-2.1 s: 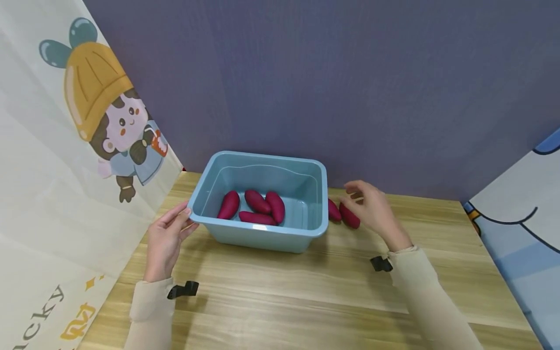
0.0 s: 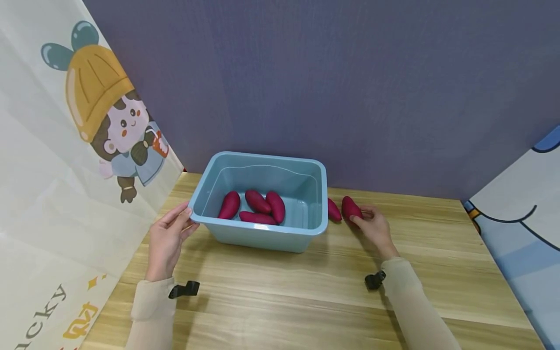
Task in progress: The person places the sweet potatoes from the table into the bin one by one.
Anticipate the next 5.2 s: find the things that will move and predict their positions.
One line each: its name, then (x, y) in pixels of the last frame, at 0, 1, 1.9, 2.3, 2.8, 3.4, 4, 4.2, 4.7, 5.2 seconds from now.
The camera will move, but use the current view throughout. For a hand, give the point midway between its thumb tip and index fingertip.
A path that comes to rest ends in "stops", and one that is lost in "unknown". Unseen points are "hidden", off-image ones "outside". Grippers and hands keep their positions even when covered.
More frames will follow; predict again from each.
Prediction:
purple sweet potato: (351, 210) (350, 179) (273, 145) (254, 176) (253, 201) (254, 208) stops
right hand: (359, 213) (359, 180) (280, 146) (258, 175) (255, 195) (256, 182) (286, 170) (306, 173) (341, 194) (341, 209)

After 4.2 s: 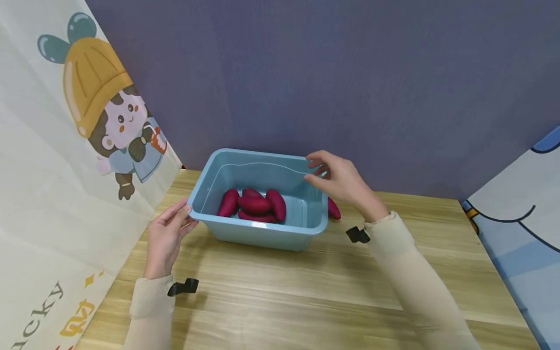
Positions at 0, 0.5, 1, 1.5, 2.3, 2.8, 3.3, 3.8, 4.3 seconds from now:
purple sweet potato: (333, 208) (333, 208) (333, 208) (333, 204) (334, 204) (340, 194) (347, 172) (309, 144) (260, 151)
right hand: (308, 169) (342, 190) (341, 205) (335, 205) (340, 206) (351, 198) (357, 173) (320, 144) (270, 150)

